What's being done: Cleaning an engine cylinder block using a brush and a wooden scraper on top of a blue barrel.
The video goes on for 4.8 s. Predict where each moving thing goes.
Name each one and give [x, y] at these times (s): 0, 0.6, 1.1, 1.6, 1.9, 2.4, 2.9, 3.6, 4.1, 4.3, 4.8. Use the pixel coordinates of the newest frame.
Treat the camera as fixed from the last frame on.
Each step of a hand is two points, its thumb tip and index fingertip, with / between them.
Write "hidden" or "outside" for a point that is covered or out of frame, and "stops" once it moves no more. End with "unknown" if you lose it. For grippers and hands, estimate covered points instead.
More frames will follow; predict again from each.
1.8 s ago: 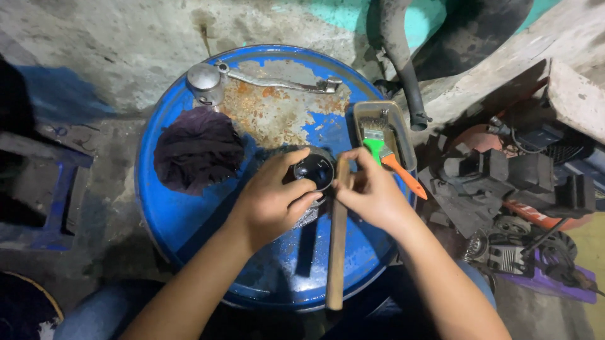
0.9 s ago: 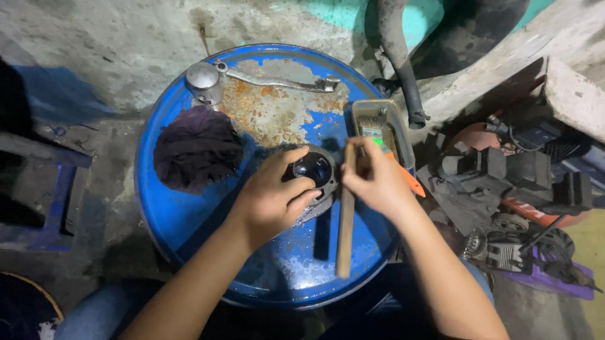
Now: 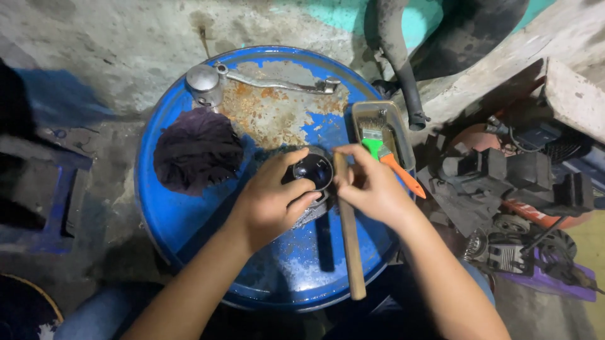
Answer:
wooden-handled wire brush: [348, 225] [351, 210] [338, 230] [331, 231] [332, 235] [336, 217] [337, 231] [347, 234] [361, 207] [364, 184] [354, 207]
right hand: [339, 190]/[333, 154] [344, 172]/[344, 144] [331, 189]/[335, 157] [333, 191]/[342, 163] [331, 198]/[339, 168] [341, 178]/[349, 155] [335, 188]/[340, 163] [342, 192]/[341, 167] [359, 171]/[361, 138] [357, 151]/[358, 125] [343, 221]/[335, 173]

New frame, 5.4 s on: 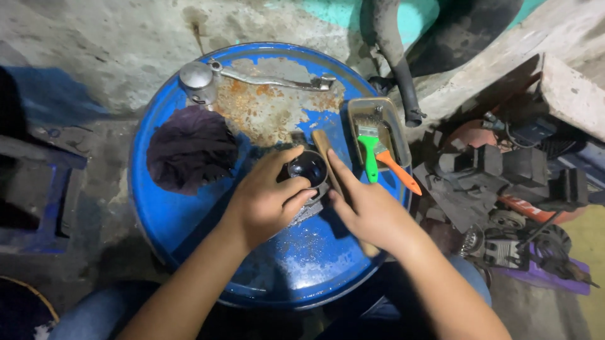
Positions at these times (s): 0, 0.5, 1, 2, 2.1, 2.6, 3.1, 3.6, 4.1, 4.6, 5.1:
wooden-handled wire brush: [344, 193] [341, 188] [356, 204] [341, 187] [344, 186] [358, 202] [353, 206] [345, 192] [353, 202] [349, 212] [375, 212]
right hand: [330, 201]/[324, 155] [332, 192]/[329, 152] [343, 205]/[335, 168] [339, 189]/[336, 147] [339, 190]/[337, 147] [348, 204]/[337, 166] [343, 211]/[337, 168] [337, 199]/[336, 152] [339, 197]/[330, 165] [375, 237]/[331, 192] [365, 219]/[368, 203]

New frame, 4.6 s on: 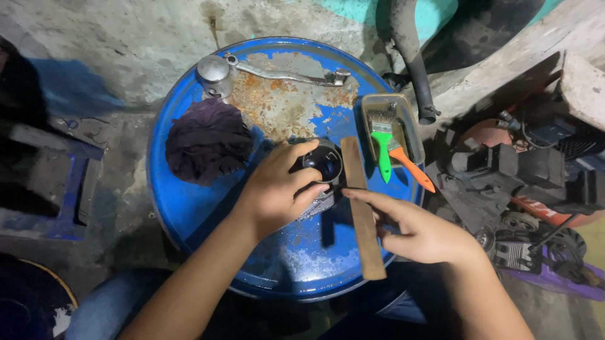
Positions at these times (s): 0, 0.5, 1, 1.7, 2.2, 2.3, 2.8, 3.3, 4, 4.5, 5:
wooden-handled wire brush: [361, 208] [386, 208] [362, 237] [330, 217] [330, 217] [341, 198] [323, 221] [324, 208] [325, 210] [331, 204] [323, 223]
right hand: [386, 233]/[343, 187] [376, 215]/[379, 199] [354, 308]/[342, 249] [295, 285]/[300, 262] [284, 283]/[299, 257] [295, 248]/[315, 232] [276, 312]/[288, 283] [276, 282]/[279, 258] [285, 290]/[303, 269] [286, 257]/[293, 250] [275, 306]/[281, 288]

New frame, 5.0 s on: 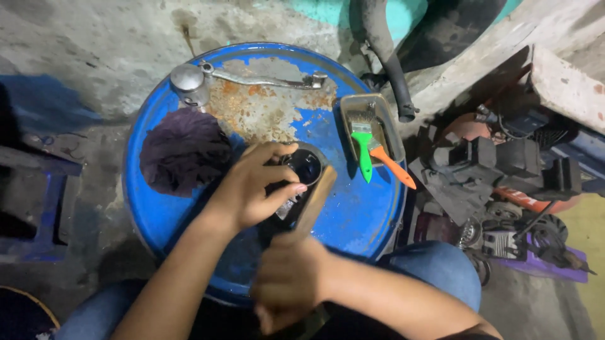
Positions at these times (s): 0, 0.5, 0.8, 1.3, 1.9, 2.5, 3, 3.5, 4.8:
wooden-handled wire brush: [302, 231] [319, 193] [314, 206] [313, 209] [311, 210] [305, 226] [319, 202] [304, 233] [315, 212]
right hand: [255, 321]/[262, 301] [276, 238]/[274, 236] [264, 276]/[270, 270] [274, 263]/[276, 253] [274, 278]/[270, 259] [252, 307]/[264, 293] [271, 259]/[280, 243] [261, 325]/[266, 306] [291, 279]/[276, 253]

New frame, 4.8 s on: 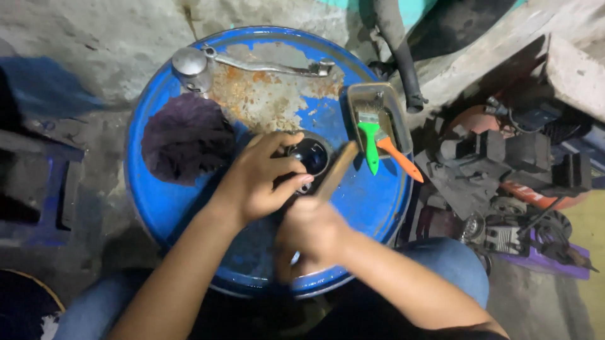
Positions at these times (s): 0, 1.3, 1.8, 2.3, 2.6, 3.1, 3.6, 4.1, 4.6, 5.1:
wooden-handled wire brush: [318, 201] [430, 150] [424, 150] [423, 157] [416, 173] [329, 210] [332, 215] [377, 188] [393, 167] [390, 178]
left hand: [308, 177]/[301, 175] [306, 174]/[306, 173] [306, 175]/[307, 173] [312, 180]/[297, 173] [306, 180]/[293, 172] [311, 187]/[287, 182] [311, 186]/[296, 165] [306, 188]/[304, 151] [288, 184]/[282, 149] [295, 187]/[291, 154]
right hand: [291, 268]/[277, 242] [539, 155]/[489, 168] [535, 136]/[496, 153] [535, 140]/[495, 158] [500, 210]/[450, 215] [325, 309]/[321, 280] [313, 302]/[317, 281] [433, 248]/[397, 235] [409, 158]/[397, 155] [409, 190]/[399, 175]

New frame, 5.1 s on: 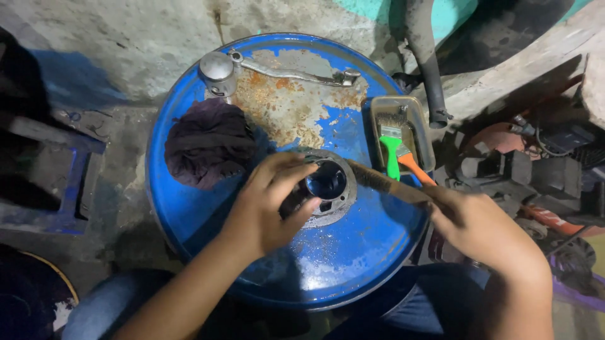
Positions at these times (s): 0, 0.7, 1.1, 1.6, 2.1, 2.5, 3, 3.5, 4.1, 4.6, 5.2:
wooden-handled wire brush: [411, 195] [388, 195] [386, 203] [389, 210] [355, 174] [357, 177] [393, 207] [364, 189] [393, 214] [376, 206] [390, 203]
left hand: [316, 200]/[313, 167] [376, 165]/[364, 128] [384, 166]/[362, 158] [379, 164]/[360, 174] [379, 159]/[355, 173] [379, 160]/[360, 170] [379, 159]/[357, 175] [380, 163]/[360, 179] [382, 165]/[358, 182] [378, 166]/[360, 177] [378, 164]/[361, 177]
right hand: [431, 210]/[420, 192] [392, 212]/[373, 178] [387, 217]/[375, 199] [388, 230]/[372, 200] [364, 208]/[358, 203] [370, 215]/[357, 191] [409, 230]/[385, 197] [375, 223]/[358, 189] [407, 240]/[385, 203] [385, 231]/[364, 195] [403, 229]/[379, 196]

